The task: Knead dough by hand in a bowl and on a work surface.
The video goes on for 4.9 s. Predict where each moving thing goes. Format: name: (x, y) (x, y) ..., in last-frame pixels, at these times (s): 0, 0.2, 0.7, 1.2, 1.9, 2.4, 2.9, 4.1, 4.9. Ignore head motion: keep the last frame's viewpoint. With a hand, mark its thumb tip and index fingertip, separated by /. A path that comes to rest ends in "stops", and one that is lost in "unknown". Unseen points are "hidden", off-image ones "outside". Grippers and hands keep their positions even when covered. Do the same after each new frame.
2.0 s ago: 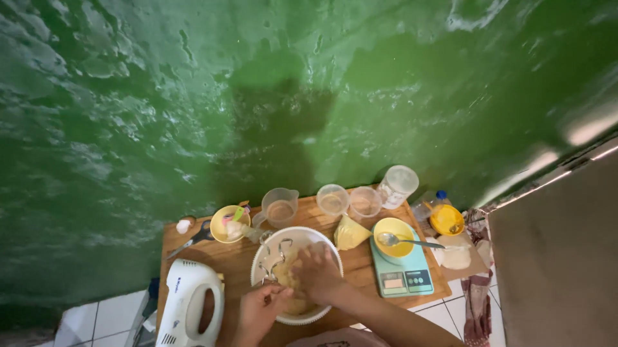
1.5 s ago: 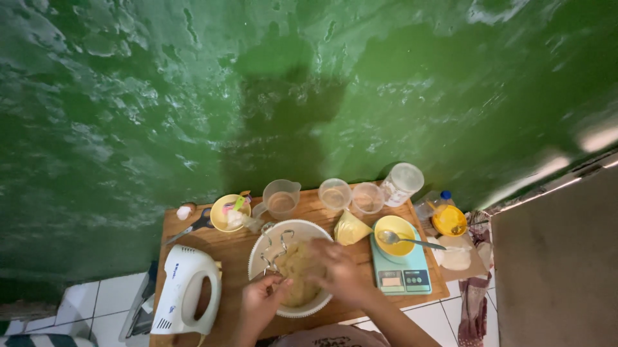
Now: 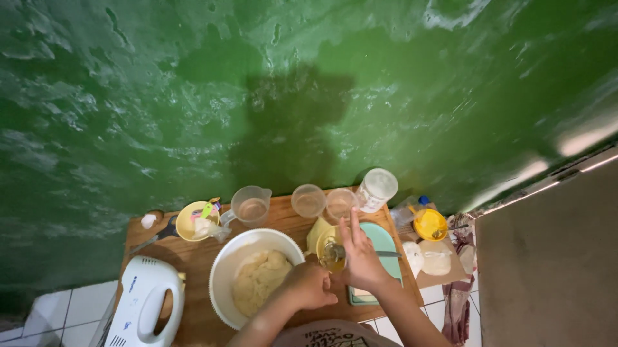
pair of metal dough hooks: (326, 265) (321, 282) (292, 295) (235, 278) (159, 292) (135, 277) (137, 268) (178, 239) (163, 231)
small yellow bowl: (332, 251) (333, 251) (301, 259) (237, 266) (149, 276) (136, 279) (129, 277) (174, 230) (159, 223)
small yellow bowl: (197, 221) (197, 221) (197, 221) (197, 221) (197, 221) (197, 221) (197, 221) (192, 231) (180, 236)
metal spoon: (379, 254) (379, 255) (341, 243) (280, 245) (200, 265) (194, 279) (185, 274) hidden hidden
small plastic bag of white powder: (204, 227) (204, 227) (204, 227) (204, 227) (204, 227) (204, 227) (204, 227) (196, 238) (178, 240)
left hand: (332, 300)/(323, 289) (340, 285)/(325, 281) (288, 283)/(301, 283) (247, 302)/(235, 284) (173, 318)/(157, 288) (144, 305)/(130, 288) (144, 306)/(141, 278) (171, 230)/(169, 230) (163, 236)/(164, 232)
right hand: (331, 276)/(344, 219) (332, 282)/(343, 214) (307, 288)/(295, 219) (248, 298)/(233, 230) (173, 312)/(136, 255) (156, 310)/(129, 252) (152, 301)/(114, 266) (177, 263)/(169, 228) (164, 253)/(154, 221)

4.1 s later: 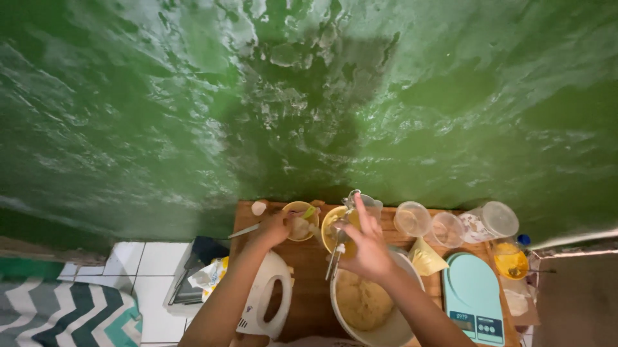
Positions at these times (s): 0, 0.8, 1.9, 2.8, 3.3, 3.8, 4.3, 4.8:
pair of metal dough hooks: (341, 239) (317, 222) (287, 231) (283, 236) (291, 244) (294, 244) (290, 249) (291, 252)
small yellow bowl: (340, 229) (319, 217) (290, 222) (294, 225) (299, 230) (298, 231) (298, 227) (292, 232)
small plastic bag of white powder: (299, 227) (286, 226) (251, 221) hidden hidden hidden hidden hidden
left hand: (291, 217)/(285, 216) (287, 222)/(284, 217) (244, 217)/(247, 214) (286, 198)/(275, 191) (290, 205)/(283, 200) (288, 207)/(281, 200) (288, 212)/(287, 210) (279, 226)/(281, 205)
right hand: (335, 261)/(336, 227) (316, 246)/(313, 214) (284, 250)/(286, 214) (282, 252)/(300, 202) (287, 261)/(302, 210) (286, 256)/(301, 209) (289, 256)/(291, 211) (295, 261)/(295, 202)

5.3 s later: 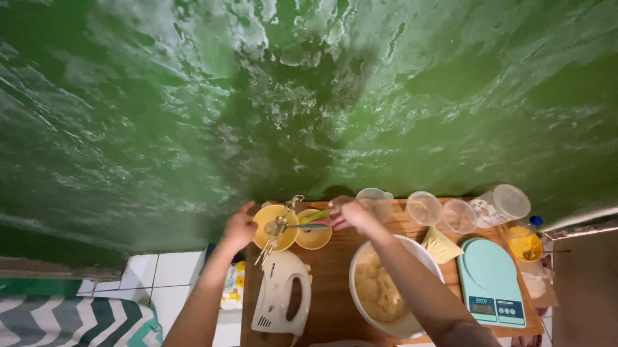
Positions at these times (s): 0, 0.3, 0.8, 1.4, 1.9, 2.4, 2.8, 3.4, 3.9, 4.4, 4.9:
white mixing bowl: (396, 286) (396, 286) (396, 286) (396, 286) (396, 286) (396, 286) (396, 286) (396, 286) (399, 283) (402, 298) (406, 292)
lump of pale dough: (380, 288) (380, 288) (380, 288) (380, 288) (380, 288) (380, 288) (380, 288) (380, 288) (389, 290) (393, 299) (398, 297)
small yellow bowl: (274, 227) (268, 227) (270, 226) (274, 229) (278, 230) (281, 230) (307, 233) (309, 231) stops
colorful measuring spoon set: (319, 218) (311, 217) (309, 217) (316, 222) (318, 221) (331, 207) (357, 223) (331, 268) (324, 263) stops
left hand: (254, 224)/(254, 214) (245, 226)/(243, 204) (248, 224)/(244, 200) (254, 225)/(254, 219) (256, 225)/(256, 226) (261, 225)/(265, 223) (283, 223)/(290, 207) (297, 223)/(291, 205) (378, 256)/(369, 234) (381, 263)/(369, 246) (387, 257)/(378, 244)
right hand: (337, 209)/(330, 207) (320, 215)/(325, 210) (327, 209)/(331, 194) (330, 199)/(330, 196) (320, 195)/(322, 201) (339, 178)/(341, 184) (376, 183)/(369, 199) (318, 233)/(328, 243) (389, 283)/(380, 267) (377, 306)/(378, 286) (386, 308)/(377, 287)

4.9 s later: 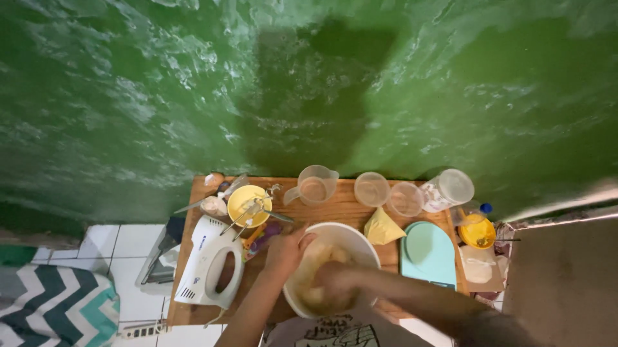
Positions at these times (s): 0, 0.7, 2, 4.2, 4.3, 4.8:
white mixing bowl: (331, 270) (339, 280) (335, 304) (296, 265) (289, 263) (358, 227)
lump of pale dough: (320, 275) (321, 281) (322, 305) (313, 273) (340, 261) (377, 238)
left hand: (313, 236)/(307, 222) (354, 227)/(351, 213) (388, 230)/(385, 218) (274, 242)/(307, 212) (264, 241)/(293, 208) (295, 231)/(288, 185)
right hand: (316, 286)/(313, 266) (316, 287)/(300, 268) (313, 297)/(314, 257) (334, 296)/(327, 264) (357, 270)/(347, 238) (337, 315)/(340, 263)

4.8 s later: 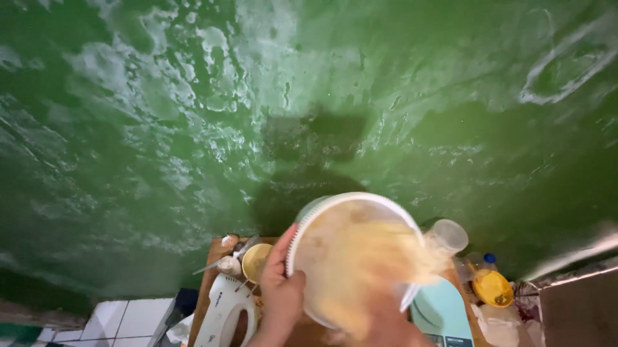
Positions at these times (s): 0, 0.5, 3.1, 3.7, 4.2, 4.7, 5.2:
white mixing bowl: (354, 260) (343, 315) (329, 301) (333, 308) (333, 309) (334, 309) (341, 314)
lump of pale dough: (372, 270) (327, 328) (318, 308) (326, 310) (324, 307) (345, 307) (389, 293)
left hand: (302, 272)/(295, 230) (312, 315)/(302, 290) (305, 275)/(302, 283) (300, 275)/(298, 279) (299, 279)/(295, 280) (298, 281)/(293, 283) (302, 287)/(299, 282)
right hand: outside/(343, 300) (329, 330)/(315, 299) (319, 315)/(319, 319) (325, 316)/(332, 318) (316, 334)/(311, 315) (358, 292)/(346, 289) (442, 276)/(419, 270)

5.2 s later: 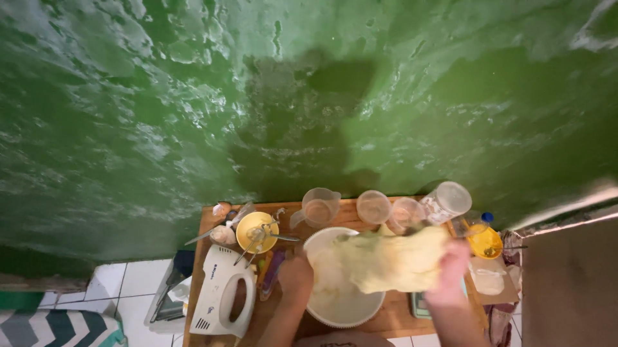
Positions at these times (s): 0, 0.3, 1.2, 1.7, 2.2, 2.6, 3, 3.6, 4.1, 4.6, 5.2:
lump of pale dough: (394, 260) (356, 275) (385, 263) (346, 272) (337, 264) (328, 255) (339, 273) (322, 254) (346, 267) (410, 242) (334, 258)
right hand: (450, 243)/(426, 237) (384, 255)/(371, 257) (415, 242)/(401, 237) (352, 294)/(358, 280) (314, 278)/(314, 268) (313, 245)/(316, 231) (351, 297)/(346, 263) (318, 250)/(320, 241) (322, 291)/(320, 280) (474, 226)/(436, 213) (326, 287)/(325, 278)

